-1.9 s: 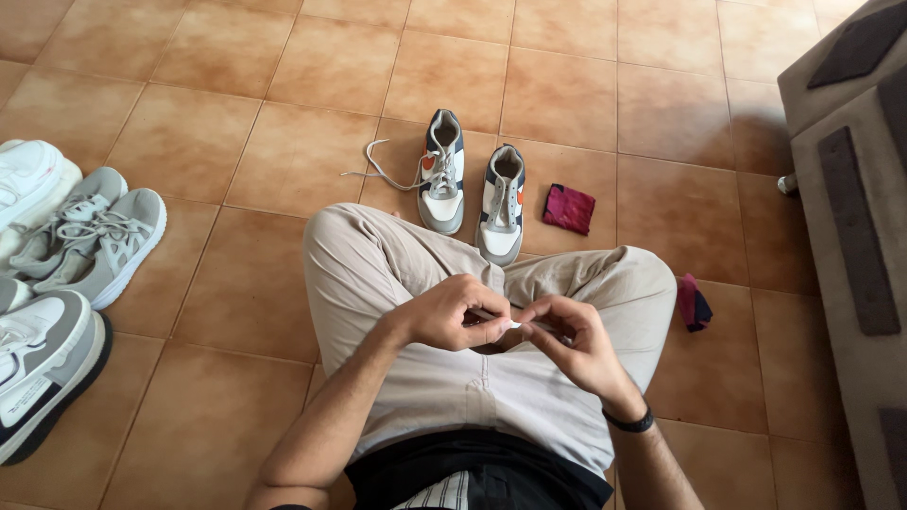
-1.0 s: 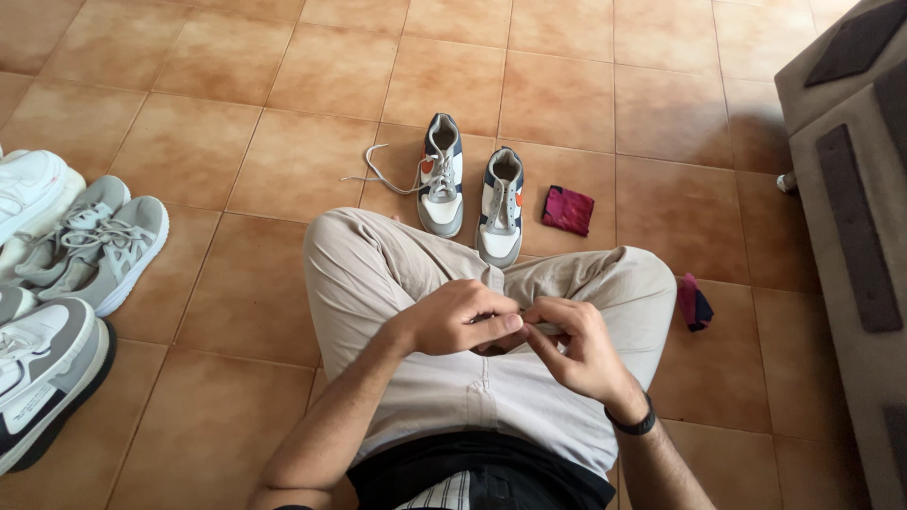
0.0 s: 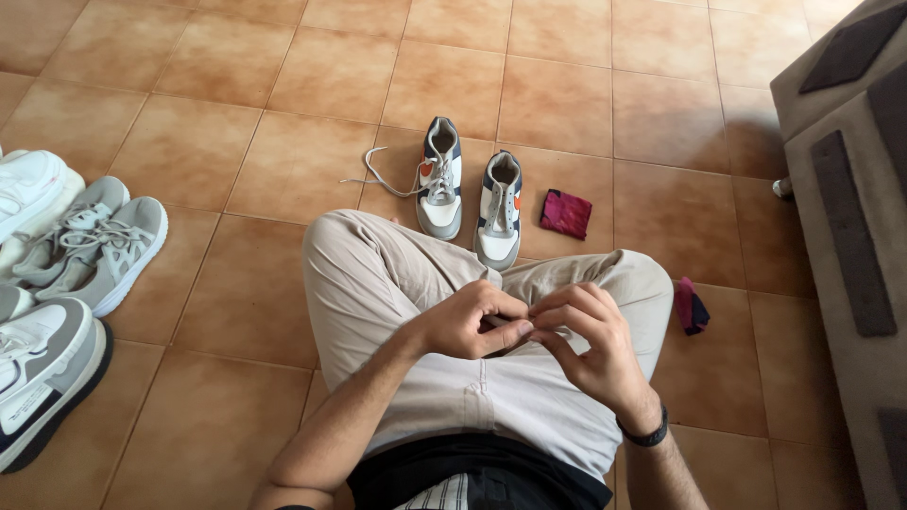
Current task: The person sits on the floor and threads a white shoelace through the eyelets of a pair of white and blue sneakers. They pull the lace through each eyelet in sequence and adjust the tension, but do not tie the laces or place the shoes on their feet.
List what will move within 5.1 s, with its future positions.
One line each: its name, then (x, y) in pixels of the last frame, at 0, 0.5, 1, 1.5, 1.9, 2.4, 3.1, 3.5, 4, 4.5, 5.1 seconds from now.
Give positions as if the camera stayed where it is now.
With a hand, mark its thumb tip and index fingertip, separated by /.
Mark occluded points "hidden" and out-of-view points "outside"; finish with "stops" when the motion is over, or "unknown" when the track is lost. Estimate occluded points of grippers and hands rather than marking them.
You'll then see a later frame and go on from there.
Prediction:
left hand: (526, 331)/(504, 335) (522, 336)/(493, 343) (518, 335)/(494, 345) (518, 334)/(495, 346) (513, 319)/(493, 328) (515, 320)/(502, 326) (532, 321)/(524, 325) (523, 317)/(514, 321) (523, 322)/(517, 325) (519, 320)/(508, 324) (532, 318)/(524, 318)
right hand: (534, 333)/(537, 322) (531, 343)/(542, 335) (541, 352)/(546, 348) (544, 332)/(540, 336) (543, 330)/(544, 332) (542, 326)/(551, 325) (546, 334)/(546, 319) (540, 325)/(541, 313) (538, 327)/(541, 315) (536, 330)/(538, 319) (542, 321)/(539, 308)

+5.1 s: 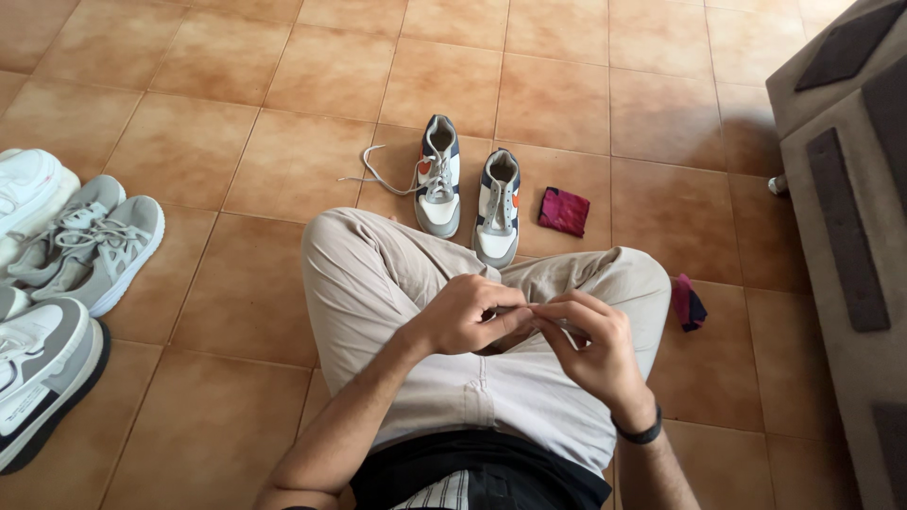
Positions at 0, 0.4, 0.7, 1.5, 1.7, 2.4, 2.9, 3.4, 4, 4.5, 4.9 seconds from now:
loose white shoelace: (536, 313) (541, 316) (546, 324) (531, 330) (518, 321) (534, 313) (533, 327) (532, 335) (545, 344) (539, 327) (531, 323)
left hand: (528, 317)/(521, 316) (510, 308)/(500, 319) (512, 313)/(501, 324) (512, 326)/(504, 333) (510, 318)/(500, 329) (518, 309)/(511, 314) (518, 325)/(514, 328) (513, 325)/(496, 336) stops
right hand: (539, 320)/(535, 307) (572, 330)/(571, 324) (591, 327)/(587, 328) (525, 342)/(528, 326) (531, 328)/(529, 314) (548, 311)/(549, 312) (547, 323)/(545, 329) (551, 341)/(552, 342) (597, 376)/(588, 370) (586, 330)/(588, 336) (558, 321)/(563, 302)

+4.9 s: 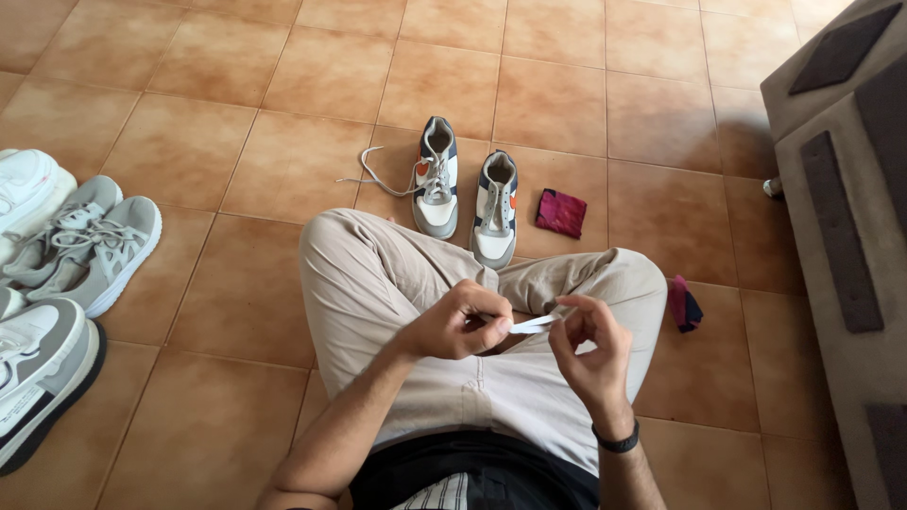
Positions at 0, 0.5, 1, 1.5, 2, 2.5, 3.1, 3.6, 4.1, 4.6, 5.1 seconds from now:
loose white shoelace: (531, 324) (546, 329) (537, 320) (539, 323) (529, 329) (517, 331) (513, 335) (509, 341) (522, 335) (499, 332) (502, 331)
left hand: (507, 326)/(493, 337) (505, 324)/(489, 339) (504, 324)/(489, 338) (507, 327)/(494, 340) (507, 326)/(495, 339) (504, 327)/(494, 339) (494, 323)/(482, 343) (483, 316)/(472, 338) (489, 319)/(477, 341) (471, 305)/(462, 332) (479, 309)/(469, 335)
right hand: (558, 323)/(563, 304) (603, 343)/(594, 343) (569, 318)/(571, 311) (570, 316)/(568, 302) (522, 328)/(528, 311) (537, 327)/(535, 327) (533, 340)/(546, 337) (535, 362)/(538, 353) (555, 334)/(570, 338) (522, 350)/(533, 354) (524, 347)/(529, 341)

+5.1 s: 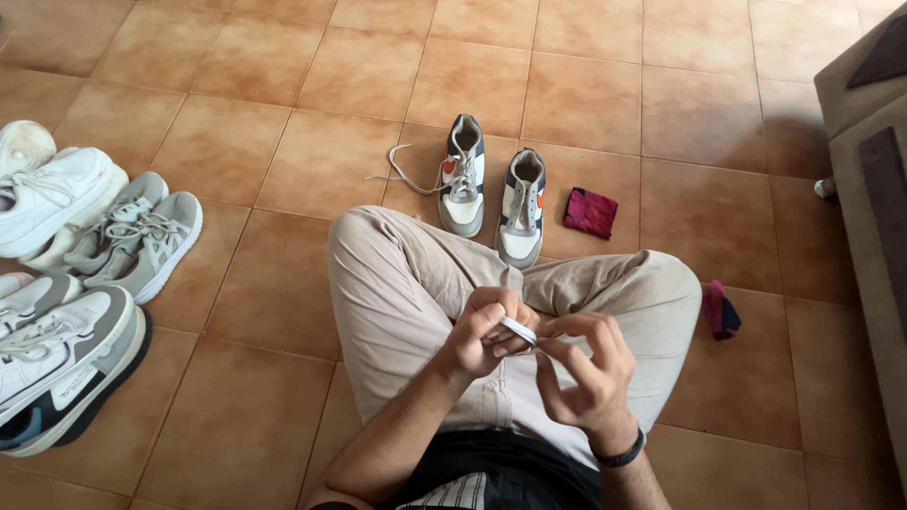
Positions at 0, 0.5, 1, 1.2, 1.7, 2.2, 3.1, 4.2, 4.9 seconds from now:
loose white shoelace: (519, 330) (522, 326) (533, 331) (540, 331) (533, 332) (529, 333) (523, 333) (547, 337) (562, 336)
left hand: (495, 307)/(486, 334) (507, 311)/(507, 337) (505, 312)/(493, 337) (507, 312)/(494, 337) (513, 319)/(501, 339) (510, 323)/(497, 342) (521, 325)/(503, 341) (534, 336)/(523, 344) (545, 336)/(541, 337)
right hand: (542, 346)/(546, 340) (528, 323)/(541, 322) (560, 331)/(561, 323) (557, 345)/(560, 320) (556, 335)/(559, 332) (554, 340)/(565, 339) (535, 336)/(540, 327) (561, 340)/(563, 335) (573, 342)/(578, 325)

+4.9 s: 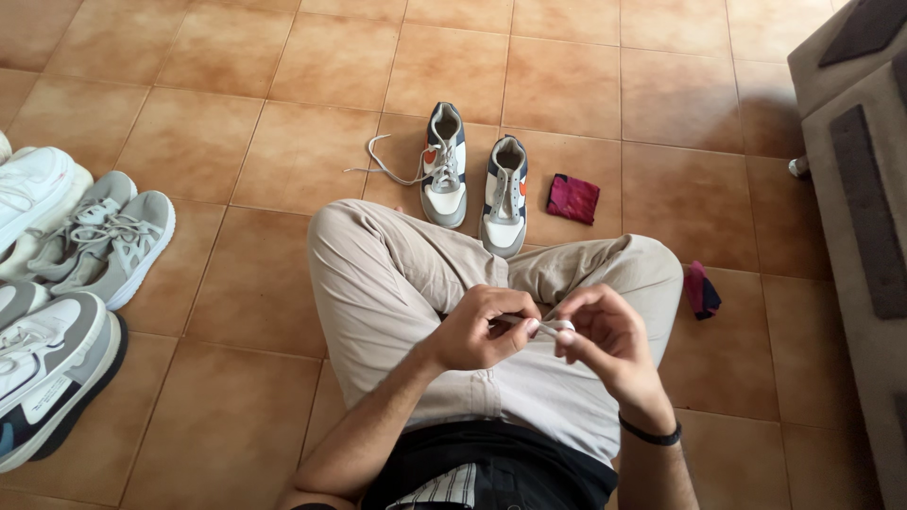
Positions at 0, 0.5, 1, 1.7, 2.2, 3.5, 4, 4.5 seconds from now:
loose white shoelace: (551, 327) (549, 331) (546, 334) (546, 342) (546, 345) (539, 333) (536, 327) (539, 326)
left hand: (534, 328)/(530, 329) (530, 330)/(524, 334) (528, 331)/(523, 336) (526, 334)/(520, 341) (528, 342)/(523, 348) (519, 331)/(516, 341) stops
right hand: (562, 333)/(567, 315) (567, 335)/(560, 332) (566, 338)/(564, 322) (569, 340)/(559, 345) (570, 342)/(570, 349) (560, 339)/(556, 325) (545, 327)/(549, 315) (562, 330)/(565, 313)

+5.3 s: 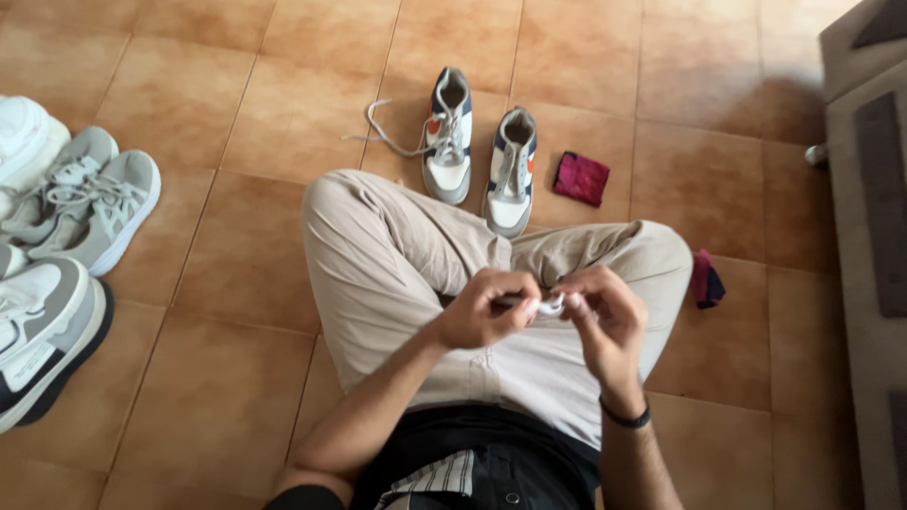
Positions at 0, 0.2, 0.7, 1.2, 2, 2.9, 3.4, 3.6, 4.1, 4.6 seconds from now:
loose white shoelace: (548, 306) (591, 232) (590, 102) (691, 130) (702, 180) (668, 167) stops
white and blue sneaker: (448, 136) (448, 136) (448, 136) (448, 136) (448, 136) (454, 158) (464, 170) stops
white shoelace threaded in sneaker: (427, 146) (427, 146) (427, 146) (427, 146) (427, 146) (452, 154) (462, 160) (469, 162) (465, 157) (456, 148)
left hand: (533, 309)/(528, 315) (560, 247)/(568, 253) (472, 62)/(482, 71) (597, 106)/(601, 115) (518, 129)/(532, 115) (452, 148)/(458, 122) (459, 159)/(465, 144) (460, 162)/(470, 147) (443, 140)/(446, 136) (371, 109)/(375, 100)
right hand: (572, 293)/(567, 290) (569, 261)/(557, 246) (676, 206)/(662, 226) (778, 217)/(774, 222) (732, 218)/(733, 203) (463, 157)/(480, 144) (516, 149)/(514, 143) (567, 153)/(563, 154) (610, 157)/(642, 137) (480, 154)/(475, 132)

